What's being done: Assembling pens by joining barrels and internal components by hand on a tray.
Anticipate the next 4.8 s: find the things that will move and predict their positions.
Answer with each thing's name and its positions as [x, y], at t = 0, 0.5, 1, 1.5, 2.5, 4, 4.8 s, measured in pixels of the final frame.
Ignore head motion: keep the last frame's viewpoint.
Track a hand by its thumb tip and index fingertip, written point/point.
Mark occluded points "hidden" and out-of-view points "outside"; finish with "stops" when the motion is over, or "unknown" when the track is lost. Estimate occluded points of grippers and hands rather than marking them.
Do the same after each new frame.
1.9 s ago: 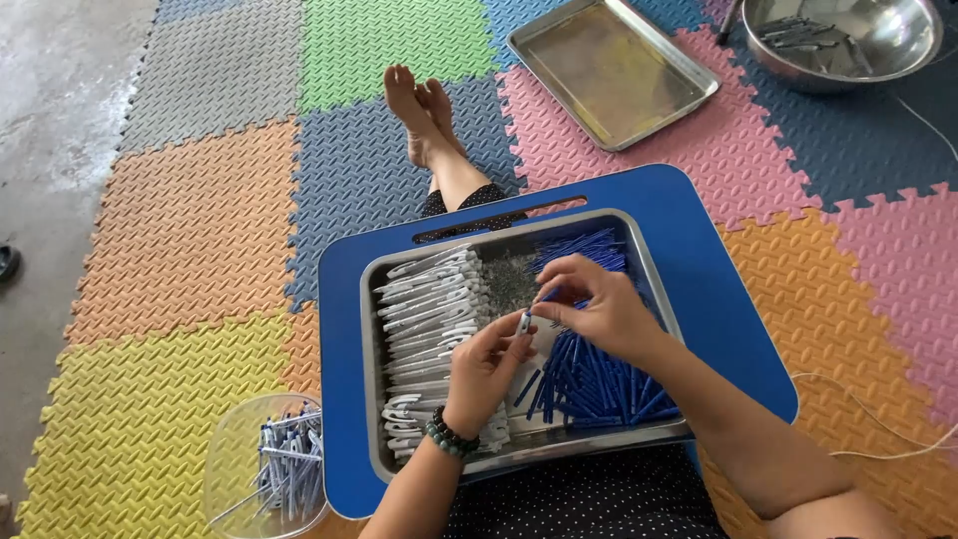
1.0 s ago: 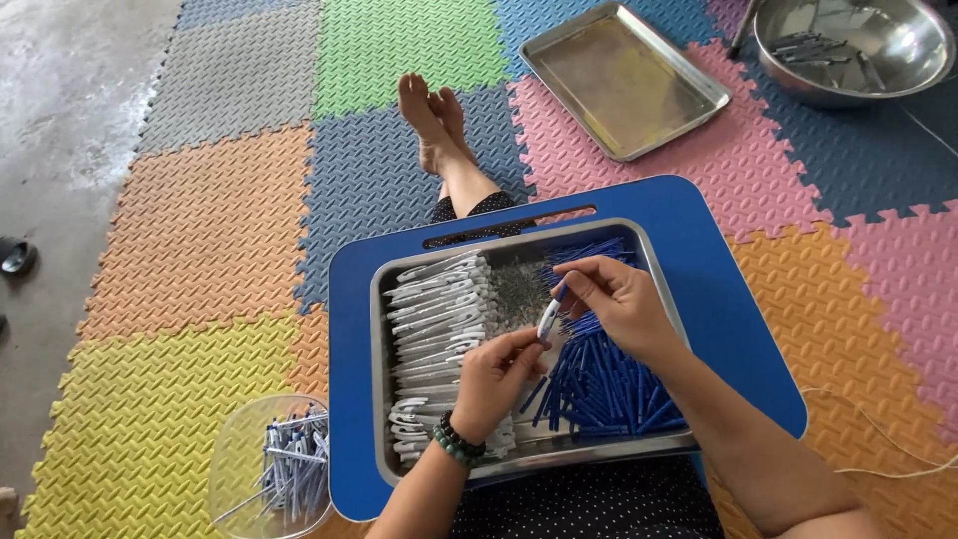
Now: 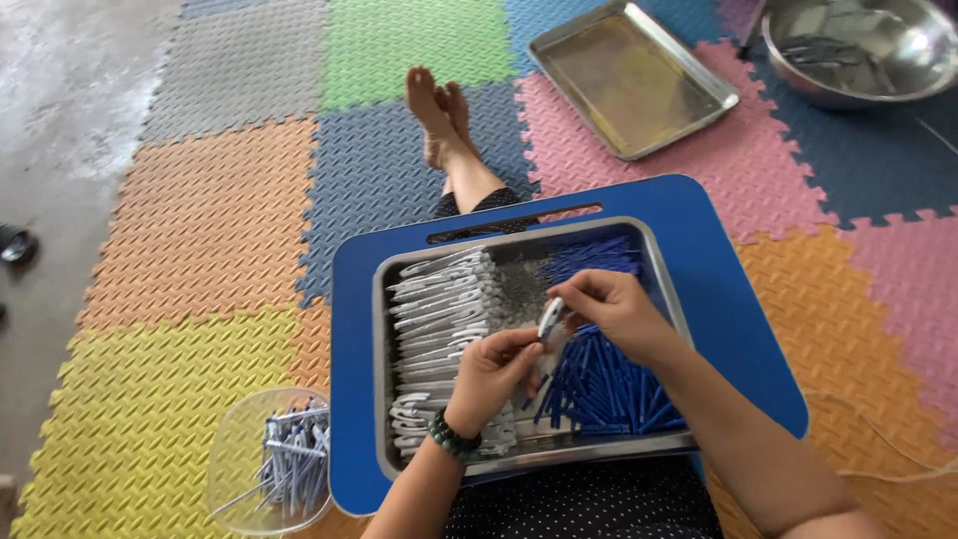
left hand: [536, 346]/[543, 331] [541, 346]/[547, 332] [545, 351]/[549, 337] [549, 352]/[552, 338] [545, 352]/[551, 335] [532, 348]/[541, 333] [330, 409]/[331, 393]
right hand: [564, 289]/[556, 296] [566, 290]/[570, 309] [565, 287]/[591, 319] [568, 288]/[590, 326] [576, 287]/[592, 325] [573, 283]/[580, 313] [548, 329]/[549, 325]

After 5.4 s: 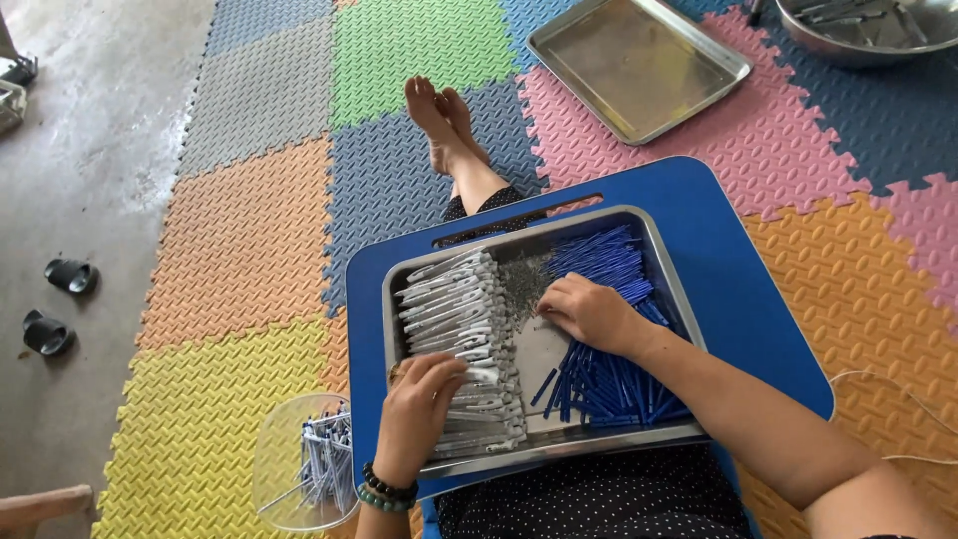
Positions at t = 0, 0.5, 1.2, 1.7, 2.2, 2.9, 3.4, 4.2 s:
white pen barrel: hidden [537, 307] [539, 311] [523, 309] [532, 313] [541, 320] [494, 319] [516, 318]
left hand: [464, 380]/[464, 367] [537, 331]/[533, 301] [539, 334]/[533, 300] [526, 331]/[513, 294] [535, 337]/[528, 298] [536, 339]/[538, 306] [495, 322]/[466, 280] [522, 338]/[507, 295]
right hand: [549, 319]/[542, 310] [565, 273]/[568, 263] [562, 281]/[559, 274] [598, 271]/[599, 272] [581, 266]/[565, 263] [579, 275]/[558, 280] [539, 393]/[540, 377] [546, 308]/[533, 292]

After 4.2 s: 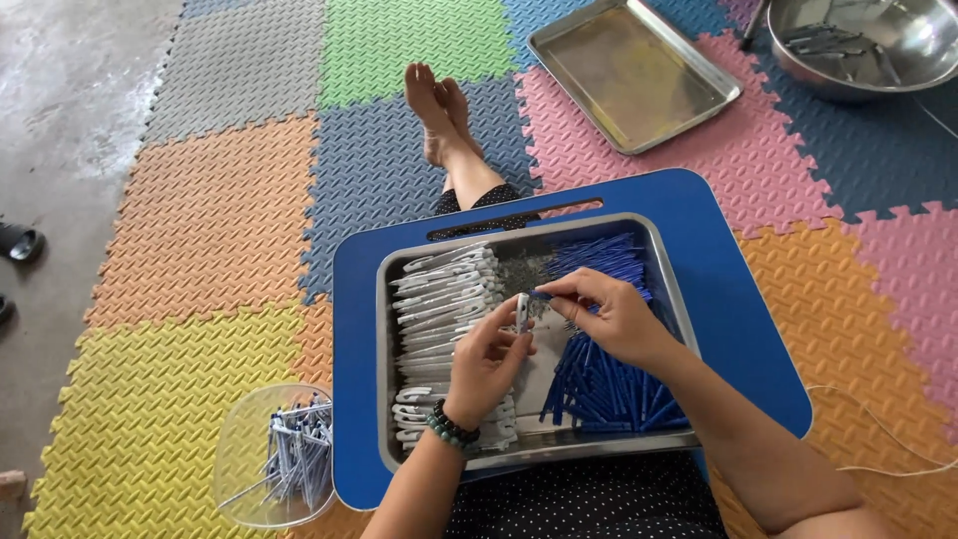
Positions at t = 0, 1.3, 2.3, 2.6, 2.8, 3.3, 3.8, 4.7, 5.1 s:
white pen barrel: [522, 316] [541, 324] [545, 322] [544, 324] [546, 324] [549, 324] [551, 324] hidden hidden
left hand: [527, 337]/[514, 293] [538, 346]/[542, 315] [539, 344]/[544, 316] [540, 345]/[541, 316] [542, 346]/[543, 318] [544, 351]/[546, 322] [546, 349]/[547, 321] [284, 432]/[268, 417] [453, 367]/[457, 352]
right hand: [554, 308]/[542, 291] [572, 278]/[565, 269] [563, 291]/[556, 295] [559, 293]/[560, 308] [558, 292]/[560, 308] [556, 287]/[571, 312] [557, 284]/[571, 314] [549, 325]/[550, 319] [561, 307]/[549, 293]

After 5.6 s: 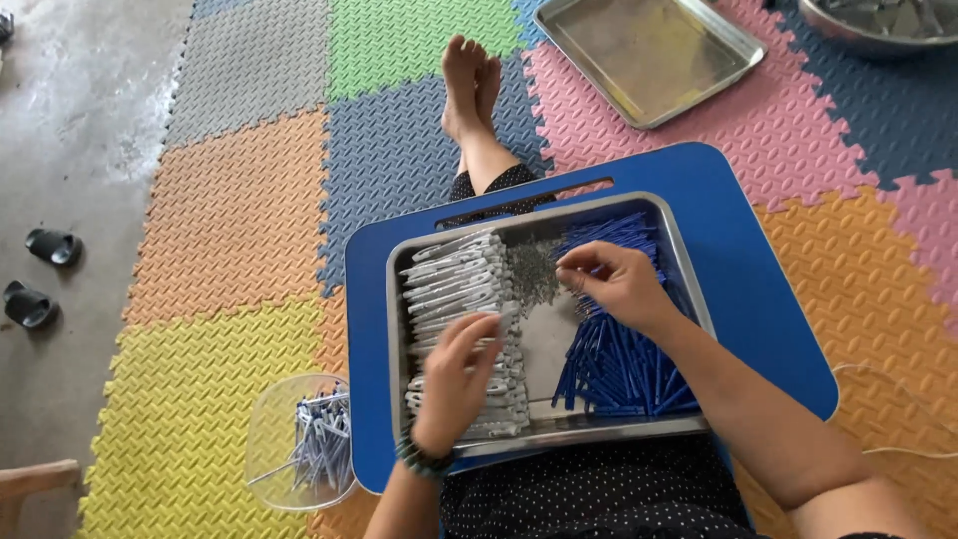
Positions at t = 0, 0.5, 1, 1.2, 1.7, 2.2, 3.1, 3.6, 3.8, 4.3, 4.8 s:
white pen barrel: [482, 347] [547, 308] [534, 313] [519, 305] [526, 308] [534, 313] [545, 322] [521, 308] [519, 306] [544, 320] [539, 317]
left hand: [501, 344]/[502, 317] [541, 328]/[543, 303] [539, 331]/[528, 308] [530, 328]/[518, 299] [524, 326]/[523, 310] [533, 331]/[531, 312] [544, 337]/[542, 319] [522, 323]/[522, 307] [518, 326]/[518, 301] [543, 342]/[544, 310] [538, 339]/[537, 308]
right hand: [563, 280]/[560, 267] [559, 290]/[561, 275] [607, 266]/[607, 265] [618, 269]/[622, 276] [615, 271]/[618, 270] [600, 274]/[591, 272] [569, 250]/[553, 253] [565, 331]/[566, 339] [571, 344]/[574, 337] [563, 276]/[561, 242] [566, 281]/[555, 264]

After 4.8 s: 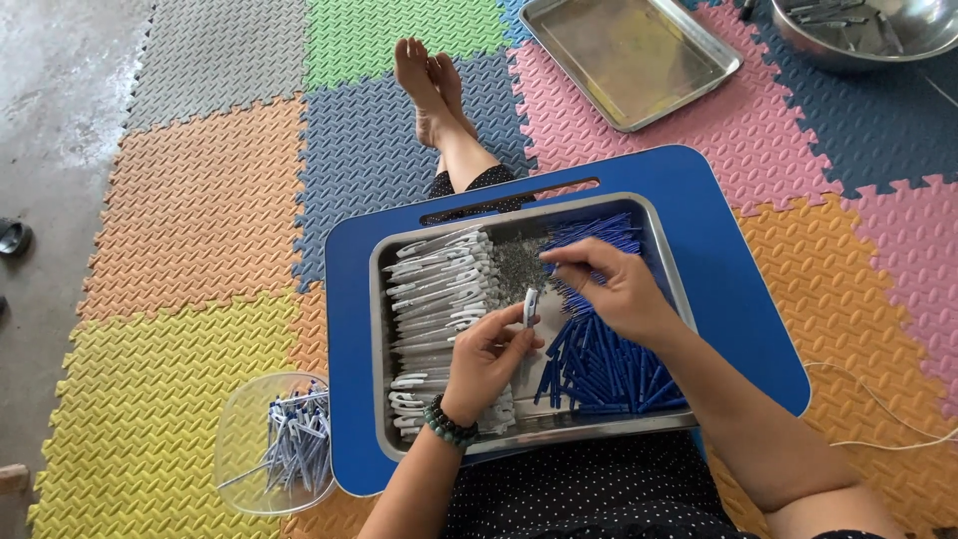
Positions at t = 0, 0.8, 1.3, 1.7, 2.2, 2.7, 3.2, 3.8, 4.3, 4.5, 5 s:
white pen barrel: [530, 311] [538, 313] [537, 313] [537, 313] [538, 314] [535, 310] [536, 315] [536, 315] [537, 315] [516, 309] [284, 344]
blue pen plunger: [549, 271] [544, 275] [548, 278] [547, 277] [550, 280] [545, 280] [547, 291] hidden hidden hidden hidden
left hand: [528, 333]/[528, 302] [535, 337]/[535, 301] [532, 337]/[536, 314] [531, 334]/[535, 314] [532, 337]/[538, 316] [530, 337]/[532, 316] [526, 336]/[532, 317] [529, 338]/[533, 317] [528, 338]/[533, 320] [517, 329]/[520, 307] [310, 362]/[290, 345]
right hand: [559, 276]/[549, 258] [549, 274]/[536, 251] [554, 265]/[553, 253] [558, 264]/[548, 258] [561, 268]/[551, 258] [549, 272]/[543, 269] [546, 288]/[540, 287] [545, 280]/[541, 292] [544, 276]/[553, 303] [550, 267]/[544, 273] [549, 306]/[543, 304]

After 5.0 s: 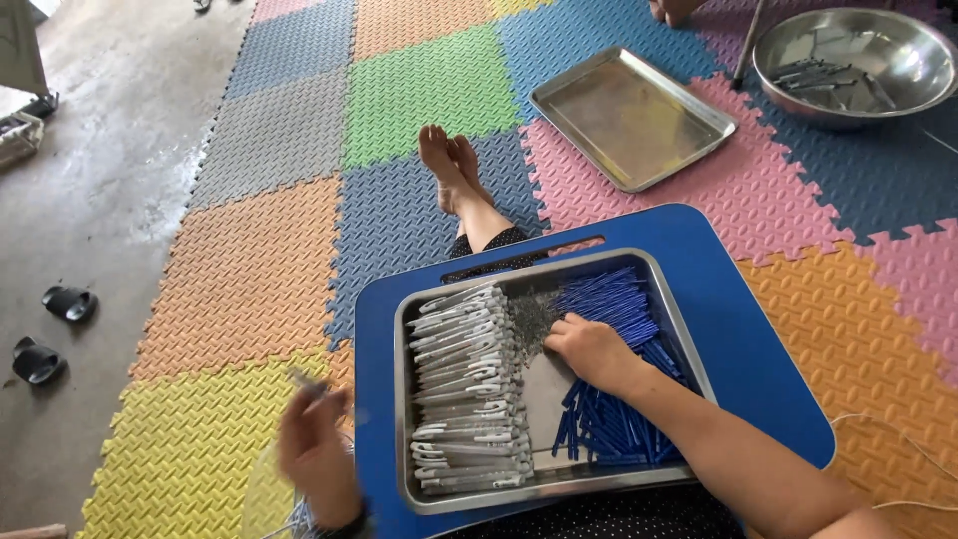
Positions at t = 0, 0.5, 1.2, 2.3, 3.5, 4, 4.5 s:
left hand: [332, 404]/[316, 387] [310, 453]/[296, 440] [457, 455]/[461, 449] [529, 365]/[503, 325] [527, 369]/[509, 341] [512, 364]/[504, 332] [523, 369]/[523, 337]
right hand: [558, 351]/[552, 349] [558, 351]/[555, 346] [555, 347]/[548, 338] [536, 328]/[534, 315] [597, 317]/[592, 312] [591, 312]/[594, 312] [577, 324]/[571, 323]

